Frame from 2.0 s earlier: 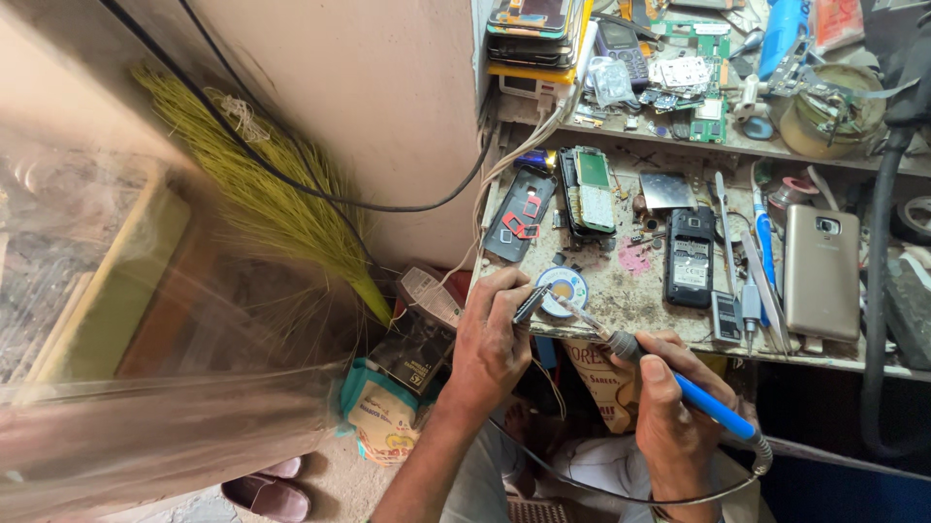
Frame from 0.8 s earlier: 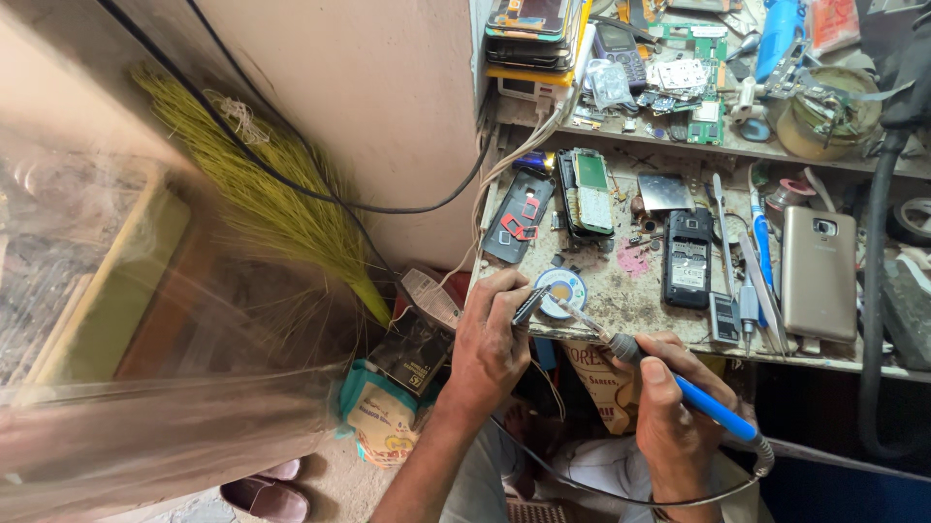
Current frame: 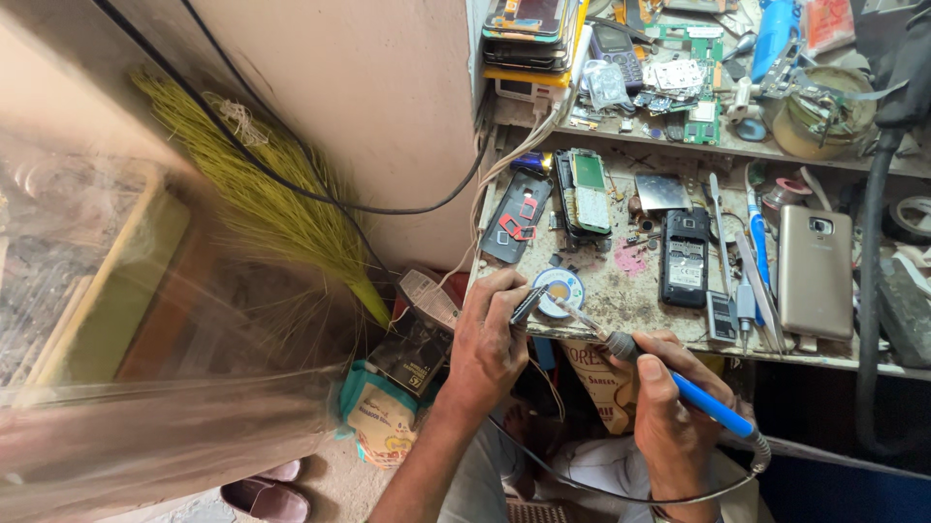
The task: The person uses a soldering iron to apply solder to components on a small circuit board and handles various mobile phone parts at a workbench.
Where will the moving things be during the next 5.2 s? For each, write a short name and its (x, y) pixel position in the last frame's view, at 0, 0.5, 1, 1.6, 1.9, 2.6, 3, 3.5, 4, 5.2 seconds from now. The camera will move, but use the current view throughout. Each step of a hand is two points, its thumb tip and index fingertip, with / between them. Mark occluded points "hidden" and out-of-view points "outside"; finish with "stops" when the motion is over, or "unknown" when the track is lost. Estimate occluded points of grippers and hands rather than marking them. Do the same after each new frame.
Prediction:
blue-handled soldering iron: (681, 386) (681, 386) (681, 387) (679, 386) (683, 386) (667, 399) (656, 387) (652, 386) (681, 389) (682, 389)
right hand: (647, 360)/(637, 337) (649, 360)/(637, 337) (649, 360)/(638, 337) (646, 361)/(636, 338) (649, 360)/(639, 336) (636, 363)/(650, 337) (620, 353)/(632, 325) (619, 350)/(629, 322) (646, 352)/(657, 326) (644, 371)/(641, 337)

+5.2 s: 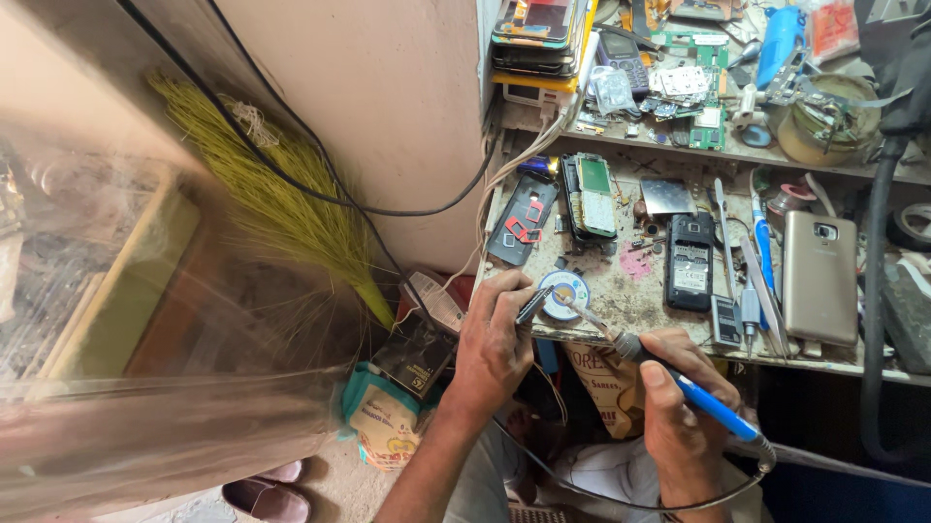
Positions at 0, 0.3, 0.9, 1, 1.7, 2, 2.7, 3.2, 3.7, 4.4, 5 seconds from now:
blue-handled soldering iron: (685, 388) (684, 388) (682, 387) (684, 389) (684, 389) (686, 389) (701, 383) (693, 391) (690, 389) (716, 397) (659, 458)
thin black phone battery: (531, 307) (531, 306) (530, 307) (530, 308) (531, 307) (531, 307) (523, 304) (530, 310) (530, 308) (524, 327) (568, 427)
left hand: (532, 308)/(532, 287) (529, 309)/(533, 287) (530, 310)/(531, 287) (528, 311)/(532, 288) (531, 307)/(532, 289) (531, 309)/(532, 287) (537, 302)/(529, 289) (537, 309)/(538, 291) (537, 306)/(536, 289) (545, 334)/(542, 323) (593, 451)/(592, 429)
right hand: (647, 371)/(645, 338) (642, 369)/(642, 336) (643, 369)/(641, 337) (645, 369)/(642, 336) (643, 367)/(643, 336) (645, 371)/(646, 338) (668, 367)/(662, 334) (650, 376)/(648, 341) (648, 375)/(648, 340) (694, 386)/(686, 341) (603, 440)/(629, 406)

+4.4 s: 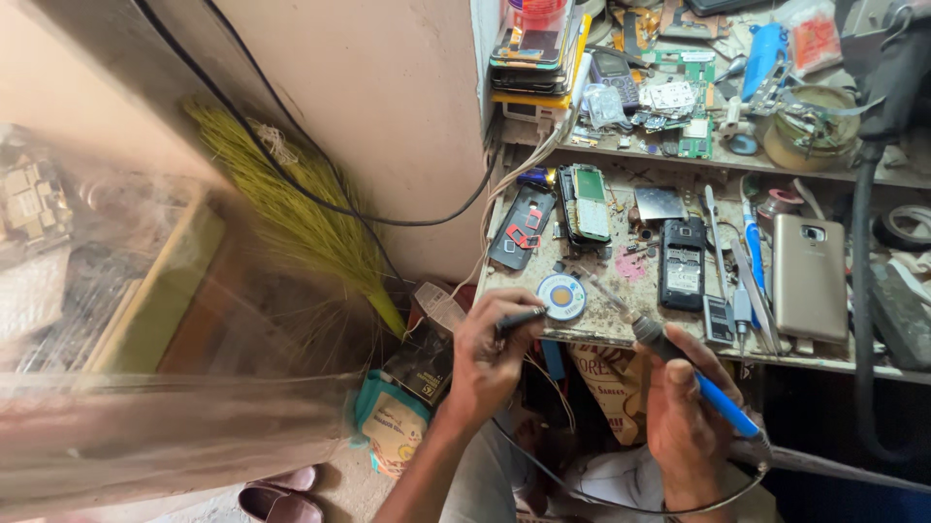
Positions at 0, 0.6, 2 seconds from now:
blue-handled soldering iron: (700, 382) (645, 439) (690, 398)
thin black phone battery: (519, 318) (559, 410) (509, 291)
left hand: (539, 325)/(536, 314) (582, 431)/(580, 411) (527, 309)/(506, 246)
right hand: (679, 372)/(672, 330) (593, 423)/(616, 390) (679, 380)/(659, 328)

